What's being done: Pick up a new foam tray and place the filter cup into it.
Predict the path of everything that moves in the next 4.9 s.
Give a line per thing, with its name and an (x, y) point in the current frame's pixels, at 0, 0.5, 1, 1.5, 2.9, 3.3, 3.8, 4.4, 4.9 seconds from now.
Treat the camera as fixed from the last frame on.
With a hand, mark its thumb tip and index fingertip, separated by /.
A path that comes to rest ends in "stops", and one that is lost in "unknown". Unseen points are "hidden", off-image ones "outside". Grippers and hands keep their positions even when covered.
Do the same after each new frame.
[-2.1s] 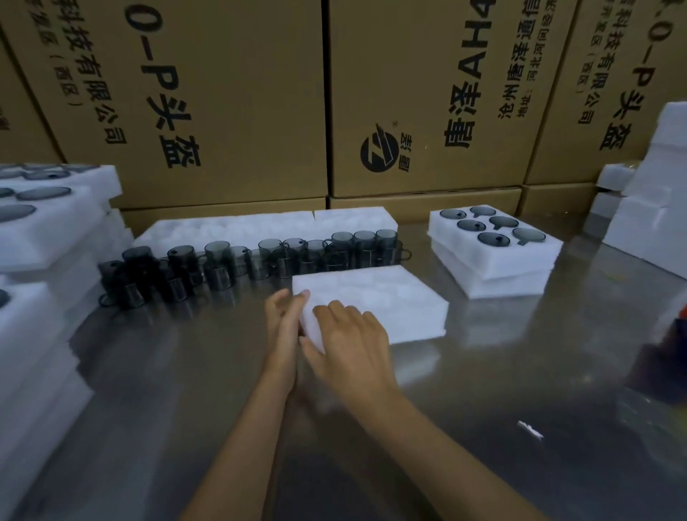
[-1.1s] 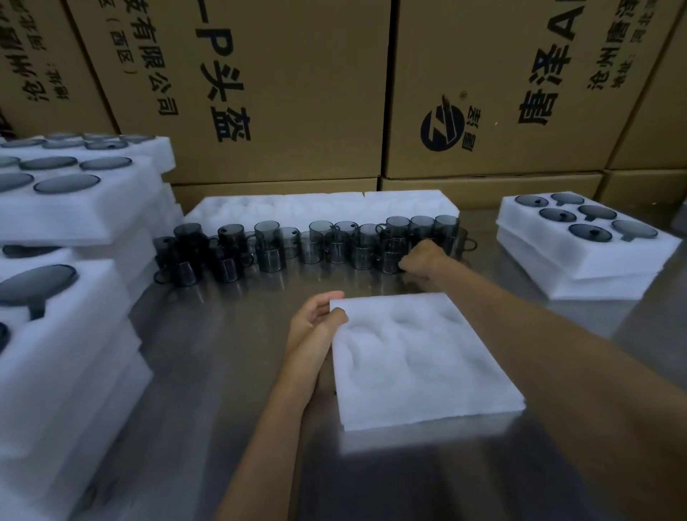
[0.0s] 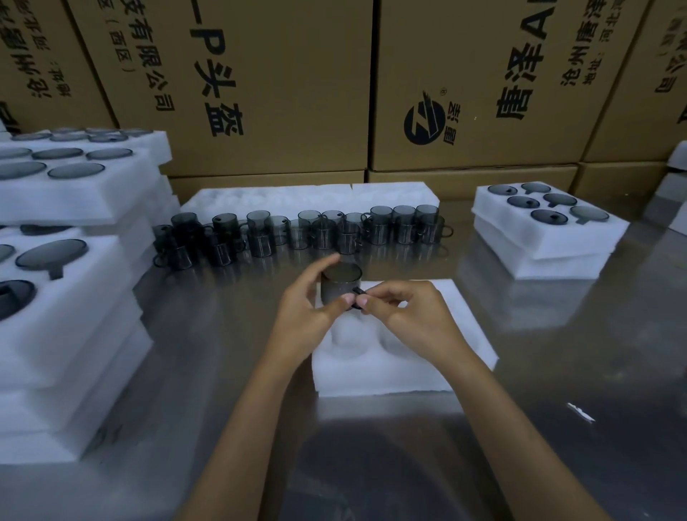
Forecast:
smoky gray filter cup: (341, 285) (347, 289) (344, 294) (344, 300) stops
smoky gray filter cup: (348, 242) (348, 242) (348, 242) (348, 242) (375, 238) (388, 268) (385, 294) (385, 304) (390, 303)
left hand: (354, 298)/(340, 253) (353, 305)/(345, 259) (346, 295)/(342, 271) (345, 300)/(336, 273) (333, 279)/(330, 252) (398, 294)/(378, 240) (392, 300)/(373, 265) (385, 300)/(377, 279) (375, 281)/(375, 291)
right hand: (359, 296)/(358, 300) (359, 309)/(360, 314) (376, 298)/(361, 279) (389, 312)/(359, 294) (392, 272)/(394, 274) (409, 297)/(407, 304) (411, 298)/(399, 272) (414, 304)/(395, 298) (433, 247)/(425, 249)

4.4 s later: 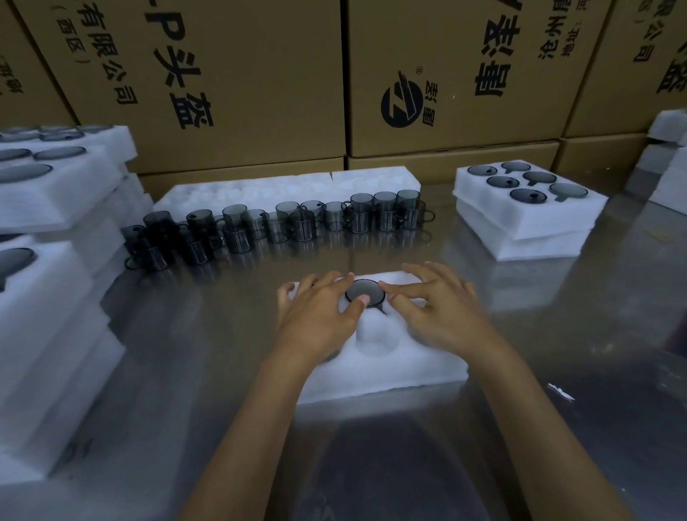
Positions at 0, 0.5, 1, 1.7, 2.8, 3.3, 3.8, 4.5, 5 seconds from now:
smoky gray filter cup: (386, 219) (386, 219) (383, 222) (388, 229) (413, 280) (410, 286) stops
left hand: (363, 291)/(355, 270) (352, 272)/(353, 282) (352, 269)/(350, 282) (392, 257)/(387, 201) (421, 282)/(400, 255) (417, 291)/(402, 267) (413, 287)/(408, 281) (387, 269)/(390, 269) (374, 262)/(381, 248)
right hand: (392, 293)/(374, 289) (414, 233)/(406, 235) (395, 226)/(395, 229) (403, 263)/(400, 259) (434, 283)/(420, 258) (429, 293)/(421, 275) (447, 264)/(443, 258) (409, 218)/(428, 214) (443, 236)/(435, 237)

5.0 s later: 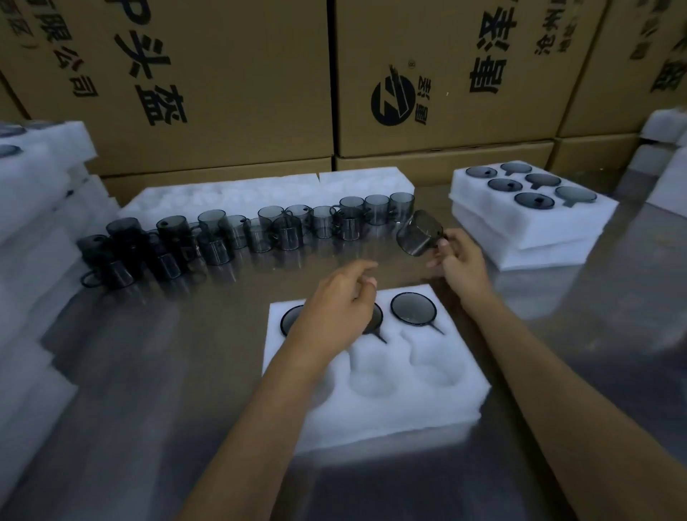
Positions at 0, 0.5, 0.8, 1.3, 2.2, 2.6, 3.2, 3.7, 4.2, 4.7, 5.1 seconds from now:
smoky gray filter cup: (420, 233) (393, 244) (401, 266) (448, 349) (441, 365) (424, 363) stops
smoky gray filter cup: (350, 227) (350, 227) (350, 227) (350, 227) (350, 227) (350, 227) (347, 222) (372, 208) (383, 278) (371, 363) (369, 371)
left hand: (370, 279)/(377, 262) (396, 282)/(380, 217) (413, 294)/(372, 270) (446, 373)/(441, 306) (428, 363)/(429, 311) (385, 299)/(380, 281) (264, 278)/(277, 288) (257, 272)/(274, 273) (363, 250)/(358, 228) (367, 320)/(359, 316) (356, 330)/(342, 294)
right hand: (442, 244)/(435, 246) (427, 214)/(425, 188) (387, 288)/(411, 244) (445, 357)/(435, 319) (442, 349)/(439, 292) (434, 322)/(426, 299) (343, 232)/(343, 216) (358, 231)/(375, 184) (351, 304)/(387, 245) (344, 388)/(392, 348) (347, 395)/(386, 367)

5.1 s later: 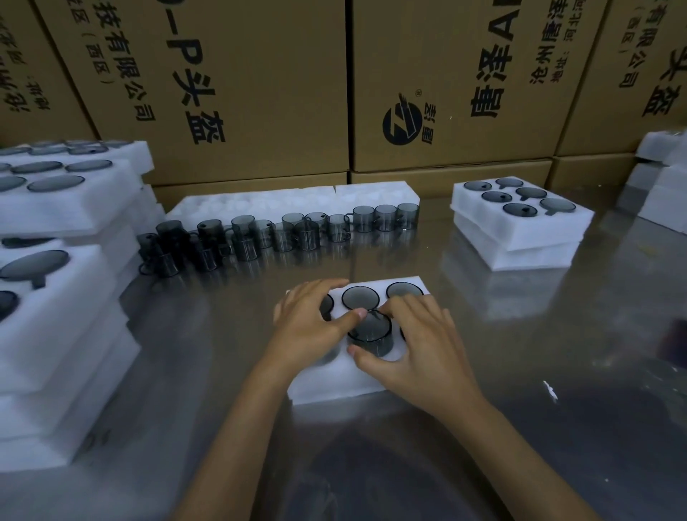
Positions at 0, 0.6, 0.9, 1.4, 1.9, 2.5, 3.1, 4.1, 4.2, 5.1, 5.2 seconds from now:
smoky gray filter cup: (338, 228) (338, 228) (338, 228) (338, 228) (346, 227) (330, 221) (309, 321) (315, 340) (315, 340) (316, 345) (318, 345)
left hand: (362, 305)/(352, 279) (360, 314)/(352, 282) (351, 301)/(342, 274) (271, 283)/(283, 284) (271, 282)/(280, 274) (338, 254)/(321, 196) (330, 345)/(306, 308) (299, 334)/(305, 310) (298, 329)/(303, 314) (305, 336)/(300, 325) (304, 334)/(300, 349)
right hand: (353, 349)/(384, 331) (377, 341)/(386, 328) (374, 313)/(382, 324) (354, 240)/(348, 241) (354, 235)/(350, 234) (359, 215)/(350, 197) (324, 295)/(316, 305) (323, 316)/(311, 313) (322, 317)/(310, 313) (321, 332)/(319, 324) (355, 302)/(362, 291)

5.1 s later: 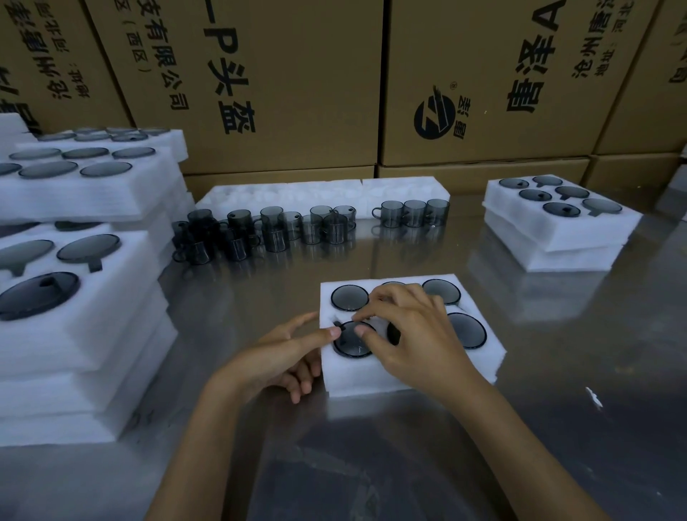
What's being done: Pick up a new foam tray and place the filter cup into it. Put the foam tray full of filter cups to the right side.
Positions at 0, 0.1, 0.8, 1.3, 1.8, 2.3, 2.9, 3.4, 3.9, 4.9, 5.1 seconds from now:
white foam tray: (408, 333) (408, 333) (429, 306) (553, 149) (566, 181) stops
white foam tray: (405, 192) (405, 192) (405, 192) (405, 192) (405, 192) (405, 192) (400, 190) (405, 141) (405, 283) (401, 290) (401, 289)
smoky gray filter cup: (349, 298) (349, 298) (382, 260) (545, 106) (554, 152) stops
smoky gray filter cup: (394, 289) (394, 289) (435, 267) (578, 122) (582, 161) stops
smoky gray filter cup: (440, 291) (446, 289) (488, 276) (615, 143) (615, 173) stops
smoky gray filter cup: (465, 331) (468, 331) (491, 331) (560, 155) (573, 177) stops
smoky gray filter cup: (394, 334) (394, 334) (432, 320) (529, 132) (543, 165) stops
smoky gray filter cup: (353, 338) (356, 339) (372, 311) (502, 114) (518, 156) stops
left hand: (344, 329)/(336, 318) (344, 327)/(336, 341) (353, 288)/(366, 299) (386, 288)/(380, 307) (394, 290)/(384, 294) (378, 266)/(373, 269) (377, 251)/(371, 254) (355, 238)/(362, 243) (318, 261)/(302, 255) (337, 268)/(335, 254) (337, 268)/(335, 253)
right hand: (359, 326)/(357, 317) (394, 297)/(400, 286) (488, 275)/(481, 284) (614, 143)/(616, 162) (617, 165)/(676, 159) (426, 197)/(428, 187) (402, 198)/(404, 201) (419, 159)/(412, 149) (418, 295)/(406, 285) (434, 232)/(444, 208) (443, 228)/(443, 221)

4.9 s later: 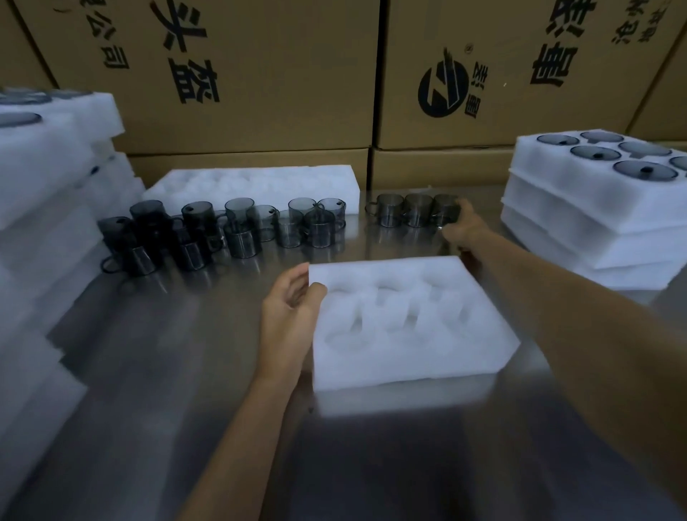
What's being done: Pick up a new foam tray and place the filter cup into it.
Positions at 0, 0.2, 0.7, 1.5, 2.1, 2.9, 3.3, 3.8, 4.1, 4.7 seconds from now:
white foam tray: (406, 320) (406, 319) (417, 344) (445, 390) (440, 382) (429, 396) (429, 396) (428, 388) (422, 387) (401, 403)
smoky gray filter cup: (445, 211) (450, 219) (439, 228) (384, 323) (437, 292) (344, 314) (345, 322) (342, 328) (337, 332) (346, 342)
left hand: (319, 288)/(317, 268) (319, 288)/(317, 267) (333, 306)/(327, 282) (330, 333)/(339, 329) (331, 351)/(315, 306) (319, 343)/(323, 353) (327, 352)/(322, 361) (328, 359)/(317, 322) (318, 339)/(311, 311) (283, 284)/(298, 281)
right hand: (441, 233)/(454, 202) (453, 229)/(453, 220) (422, 251)/(468, 195) (372, 354)/(401, 292) (422, 311)/(471, 276) (354, 338)/(341, 276) (363, 319)/(344, 289) (355, 338)/(342, 299) (344, 337)/(336, 316) (315, 236)/(323, 221)

